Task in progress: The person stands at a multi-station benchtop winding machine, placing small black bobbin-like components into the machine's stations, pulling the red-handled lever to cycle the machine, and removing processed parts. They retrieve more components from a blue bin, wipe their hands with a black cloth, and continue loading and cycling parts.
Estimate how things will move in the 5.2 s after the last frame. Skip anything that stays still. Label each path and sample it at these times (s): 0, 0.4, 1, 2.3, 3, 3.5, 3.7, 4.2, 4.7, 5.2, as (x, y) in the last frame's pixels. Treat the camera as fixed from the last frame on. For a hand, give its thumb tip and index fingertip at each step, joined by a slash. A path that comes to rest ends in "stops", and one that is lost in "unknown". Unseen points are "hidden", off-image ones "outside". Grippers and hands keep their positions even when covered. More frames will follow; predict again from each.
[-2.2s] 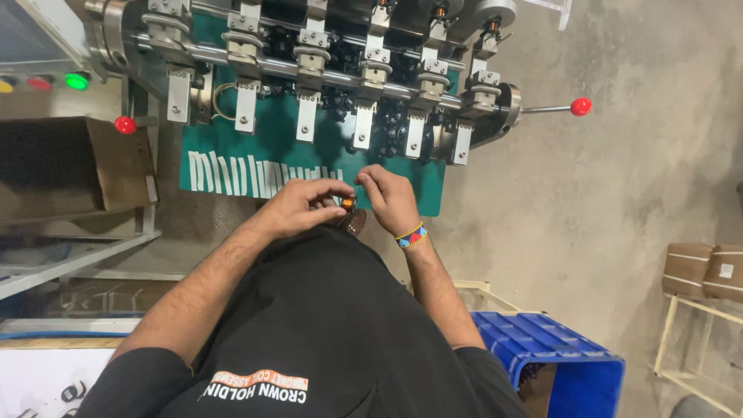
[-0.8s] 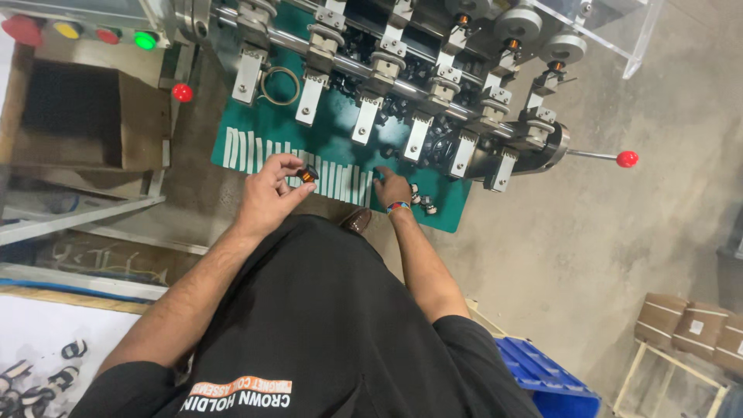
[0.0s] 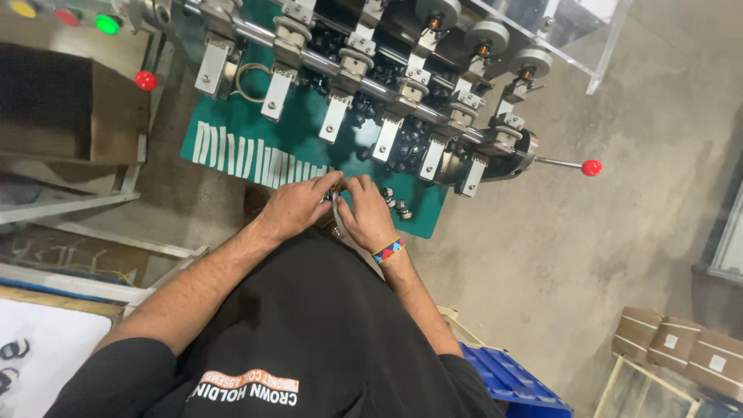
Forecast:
copper-wound black bobbin: (332, 194) (337, 188) (346, 188) (393, 211) (400, 205) stops
white tape strip: (337, 212) (344, 196) (339, 188) hidden hidden hidden hidden hidden hidden hidden
left hand: (330, 205)/(337, 172) (338, 197)/(341, 177) (335, 191)/(348, 188) (347, 222)/(344, 198) (374, 174)/(387, 127) (371, 149)/(380, 120) (361, 163)/(372, 136) (353, 114)/(370, 109) (349, 107)/(361, 111) (354, 111)/(371, 125)
right hand: (340, 201)/(342, 187) (345, 212)/(346, 220) (355, 192)/(351, 184) (387, 210)/(394, 197) (376, 273)/(379, 267) (359, 289)/(365, 290) (357, 288)/(362, 289) (354, 285)/(359, 285) (351, 277)/(356, 280) (353, 277)/(353, 280)

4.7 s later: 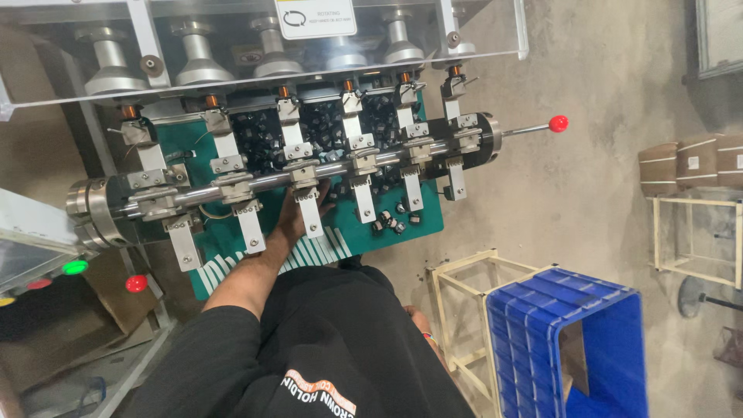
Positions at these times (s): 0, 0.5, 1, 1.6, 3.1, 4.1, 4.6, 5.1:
handful of empty black bobbins: (324, 195) (325, 197) (326, 196) (331, 246) (413, 250) (377, 250) (383, 247) (392, 231)
empty black bobbin: hidden hidden hidden hidden (442, 230) (445, 192) stops
left hand: (303, 174)/(315, 167) (309, 172)/(331, 173) (315, 172)/(332, 170) (335, 214)/(354, 231) (418, 220)/(425, 230) (386, 241)/(384, 226) (396, 243)/(394, 226) (403, 231)/(399, 219)
right hand: (392, 306)/(397, 304) (393, 306)/(395, 305) (391, 309)/(393, 306) (385, 256)/(385, 248) (426, 233)/(422, 220) (445, 187)/(427, 190) (445, 183)/(427, 187) (402, 220)/(388, 223)

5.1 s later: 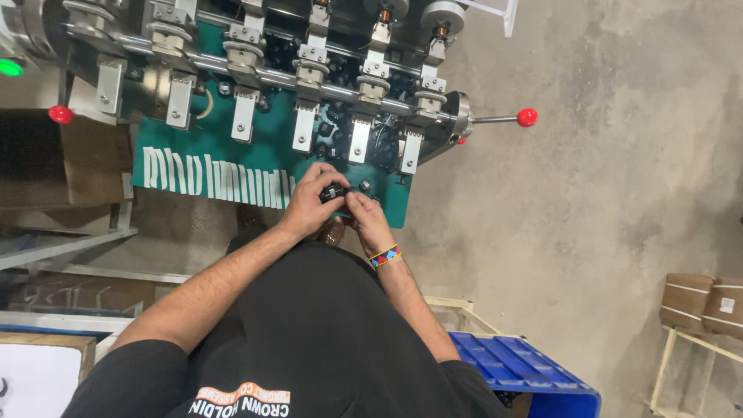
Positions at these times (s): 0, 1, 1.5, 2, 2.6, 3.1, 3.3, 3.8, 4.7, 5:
handful of empty black bobbins: (331, 194) (281, 206) (299, 197) (247, 219) (253, 211) (235, 202) (224, 197) (192, 202) (168, 185) (160, 185)
empty black bobbin: (346, 194) (357, 169) stops
empty black bobbin: hidden hidden (310, 197) (300, 168) (297, 163) (298, 157) stops
empty black bobbin: hidden hidden hidden hidden hidden (248, 185) (237, 173) (243, 151) (237, 147) (236, 145)
left hand: (343, 200)/(342, 184) (293, 199)/(297, 181) (303, 202)/(308, 162) (264, 188)/(268, 189) (269, 186)/(270, 172) (244, 168)/(258, 166) (232, 159)/(249, 167) (211, 174)/(222, 179) (183, 161)/(198, 166) (180, 153)/(202, 153)
right hand: (352, 196)/(340, 196) (354, 170)/(355, 169) (322, 190)/(320, 183) (307, 164)/(303, 164) (292, 169)/(287, 166) (261, 195)/(260, 184) (246, 180)/(247, 172) (250, 148)/(251, 148) (246, 142)/(248, 143) (185, 167)/(191, 158)

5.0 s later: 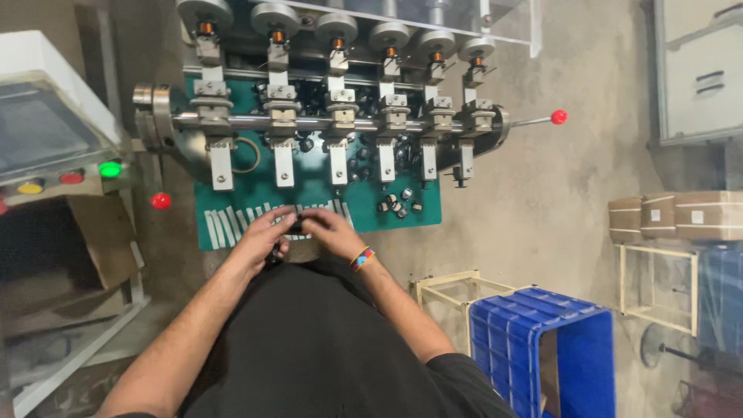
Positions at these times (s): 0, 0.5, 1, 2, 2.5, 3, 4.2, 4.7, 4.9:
handful of empty black bobbins: (279, 242) (252, 242) (241, 230) hidden hidden hidden hidden hidden hidden
empty black bobbin: (297, 221) (290, 206) (285, 193) stops
left hand: (297, 209)/(300, 204) (255, 214)/(258, 211) (261, 222)/(254, 204) (249, 253)/(231, 238) (254, 262)/(239, 247) (237, 307)/(228, 317) (322, 313)/(310, 313) (330, 304)/(316, 305) (325, 306)/(314, 304)
right hand: (300, 219)/(294, 210) (290, 200)/(282, 205) (290, 185)/(276, 187) (218, 186)/(212, 190) (218, 183)/(214, 188) (335, 231)/(336, 215) (402, 216)/(399, 192) (404, 210)/(402, 189) (403, 202)/(400, 189)

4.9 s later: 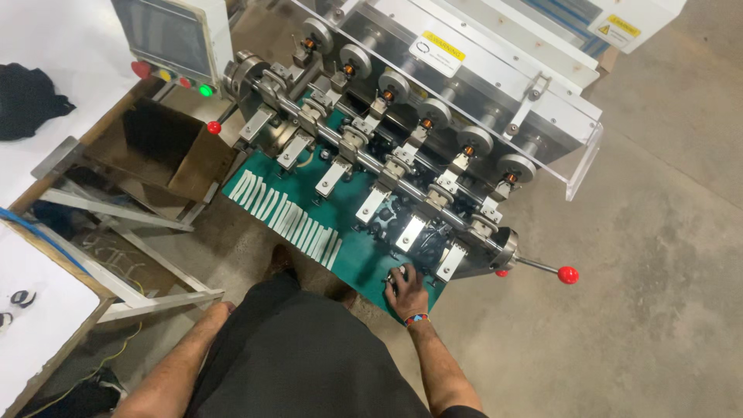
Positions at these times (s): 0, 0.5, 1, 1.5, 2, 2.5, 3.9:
bunch of white-taped coils: (397, 276) (400, 271) (356, 246) (170, 246) (25, 294) (18, 313) hidden
left hand: (250, 310)/(246, 304) (240, 313)/(234, 310) (205, 314)/(203, 314) (139, 359)/(139, 363) (91, 357)/(100, 360) (137, 339)/(141, 338) (312, 187)/(306, 173)
right hand: (387, 282)/(391, 267) (388, 266)/(395, 256) (341, 238)/(341, 236) (141, 260)/(133, 251) outside (254, 254)/(263, 233) (321, 335)/(326, 340)

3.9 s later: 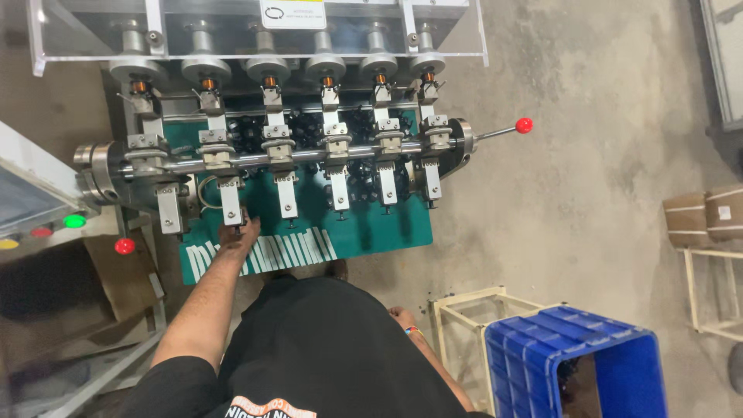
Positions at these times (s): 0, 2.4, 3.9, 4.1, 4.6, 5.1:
left hand: (265, 208)/(248, 200) (298, 298)/(298, 296) (551, 355)/(554, 340) (591, 345)/(594, 328) (565, 336)/(564, 319) (558, 325)/(554, 310)
right hand: (376, 305)/(381, 304) (349, 331)/(351, 319) outside outside outside outside

